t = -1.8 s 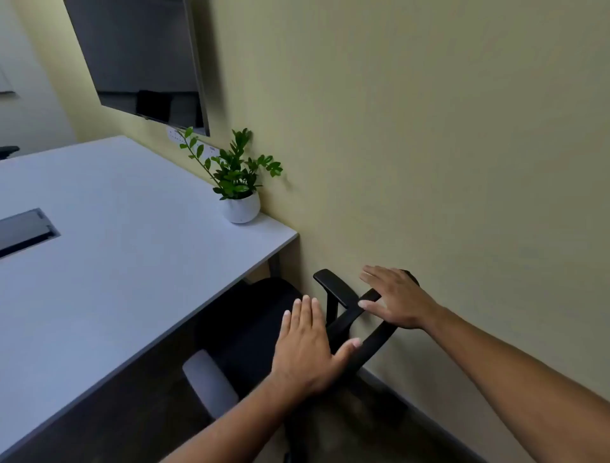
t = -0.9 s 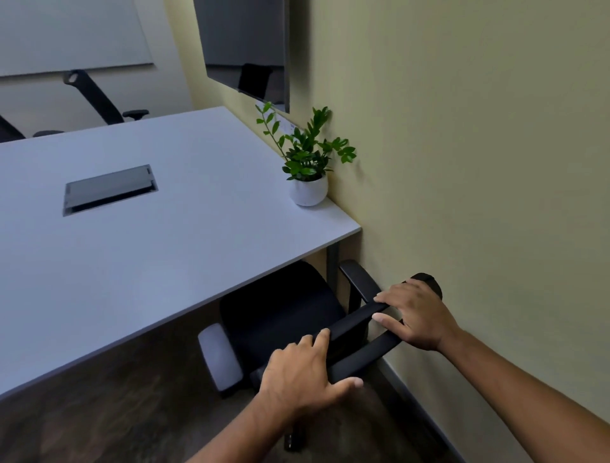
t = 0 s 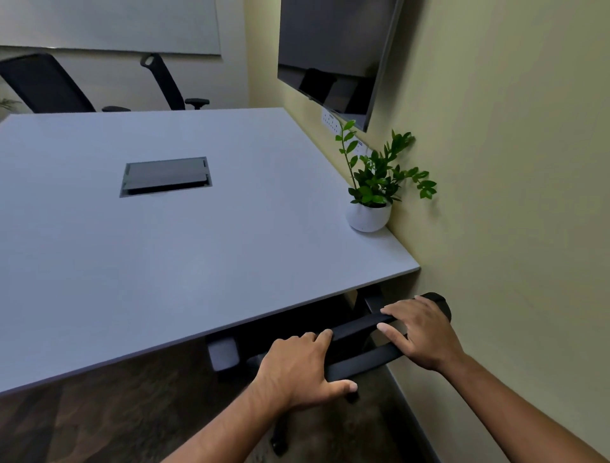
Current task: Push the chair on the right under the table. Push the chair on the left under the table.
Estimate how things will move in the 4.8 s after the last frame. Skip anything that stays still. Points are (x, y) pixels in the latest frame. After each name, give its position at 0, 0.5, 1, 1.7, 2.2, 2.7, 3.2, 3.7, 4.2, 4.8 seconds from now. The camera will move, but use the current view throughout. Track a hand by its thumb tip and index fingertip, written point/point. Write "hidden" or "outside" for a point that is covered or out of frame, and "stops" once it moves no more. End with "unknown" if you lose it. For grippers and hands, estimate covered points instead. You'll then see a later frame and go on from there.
black office chair: (334, 348) (330, 328) (333, 322) (270, 321) stops
left hand: (357, 383)/(327, 325) (324, 331)/(304, 289) (327, 323)/(305, 284) (283, 276)/(248, 257) (143, 313)/(85, 298) outside unknown
right hand: (381, 320)/(383, 313) (352, 284)/(359, 282) (353, 278)/(357, 275) (319, 254)/(317, 225) (203, 268)/(199, 228) outside outside unknown

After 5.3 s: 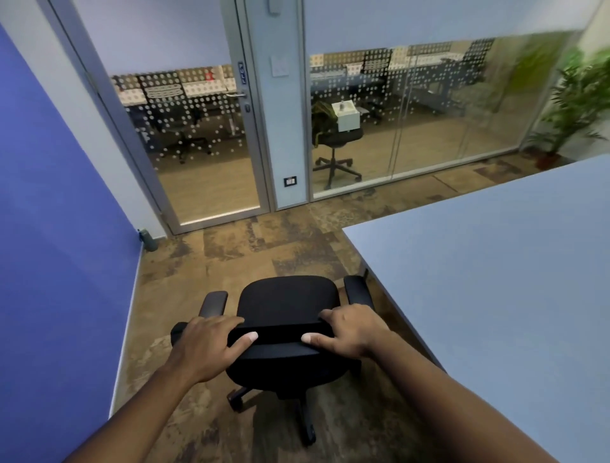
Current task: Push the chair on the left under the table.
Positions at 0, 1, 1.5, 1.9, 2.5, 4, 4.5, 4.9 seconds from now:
black office chair: (284, 342) (341, 396) (366, 389) (386, 387) (410, 388) (419, 373) stops
left hand: (253, 332)/(246, 317) (305, 396)/(302, 373) (346, 373)/(346, 354) (375, 354)/(376, 337) (412, 333)/(411, 320) (385, 275)/(381, 238) (331, 222)/(319, 197) (326, 189)/(315, 171)
right hand: (302, 337)/(328, 326) outside/(406, 458) outside/(431, 462) (419, 441)/(443, 417) (461, 407)/(478, 419) (436, 310)/(483, 300) (385, 222)/(415, 217) (364, 190)/(385, 187)

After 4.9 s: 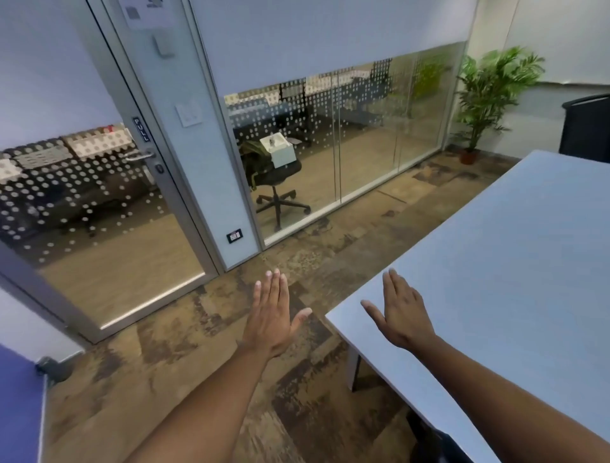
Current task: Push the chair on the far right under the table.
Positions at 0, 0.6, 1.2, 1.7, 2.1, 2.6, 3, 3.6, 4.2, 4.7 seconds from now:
left hand: (308, 310)/(281, 275) (286, 230)/(272, 211) (313, 184)/(308, 168) (378, 152)/(376, 141) (416, 137)/(415, 128) (460, 116)/(461, 107) (501, 108)/(503, 99) (554, 90)/(560, 82) (588, 84)/(606, 81) (599, 92)/outside
right hand: (365, 296)/(385, 274) (324, 230)/(345, 214) (344, 185)/(366, 176) (400, 155)/(422, 150) (437, 137)/(460, 131) (481, 122)/(503, 116) (522, 111)/(546, 108) (571, 89)/(595, 88) (574, 91)/(598, 99) (574, 99)/(596, 109)

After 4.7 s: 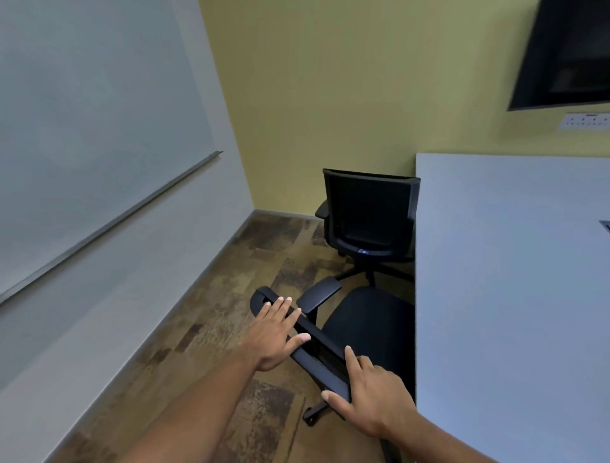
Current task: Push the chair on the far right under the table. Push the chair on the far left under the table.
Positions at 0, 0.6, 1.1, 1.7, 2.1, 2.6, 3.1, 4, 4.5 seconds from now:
black office chair: (343, 353) (339, 339) (341, 320) (366, 306) (370, 296) (372, 290) (379, 290) (388, 285) (396, 251)
left hand: (307, 333)/(298, 304) (303, 316)/(307, 307) (314, 282)/(320, 279) (347, 260)/(354, 260) (362, 250)/(371, 252) (363, 243)/(373, 245) (373, 240)/(385, 243) (388, 235)/(386, 238) (386, 227)/(410, 222)
right hand: (322, 390)/(346, 343) (312, 368)/(348, 343) (303, 325)/(342, 319) (330, 292)/(363, 303) (341, 276)/(383, 279) (339, 263)/(382, 270) (350, 271)/(383, 276) (366, 249)/(398, 274) (381, 239)/(419, 238)

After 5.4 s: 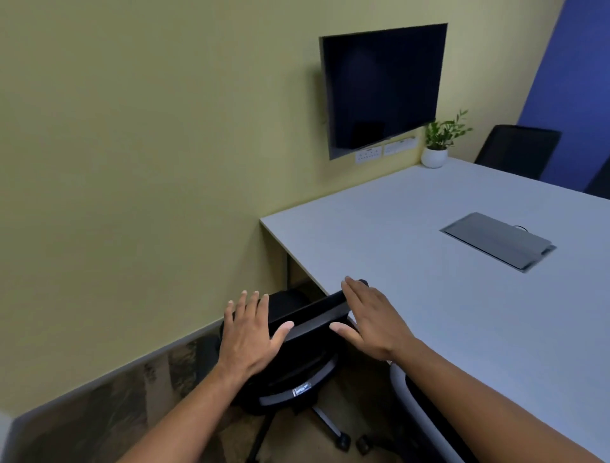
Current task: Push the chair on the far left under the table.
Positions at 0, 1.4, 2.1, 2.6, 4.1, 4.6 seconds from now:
black office chair: (291, 353) (285, 352) (282, 349) (284, 333) (286, 304) (297, 294)
left hand: (290, 321)/(262, 299) (268, 326)/(255, 320) (233, 315)/(232, 308) (236, 281)/(242, 279) (249, 232)/(258, 234) (261, 224)/(267, 228)
right hand: (333, 319)/(344, 282) (308, 312)/(334, 318) (274, 315)/(300, 330) (269, 288)/(290, 310) (269, 252)/(272, 266) (277, 242)/(279, 258)

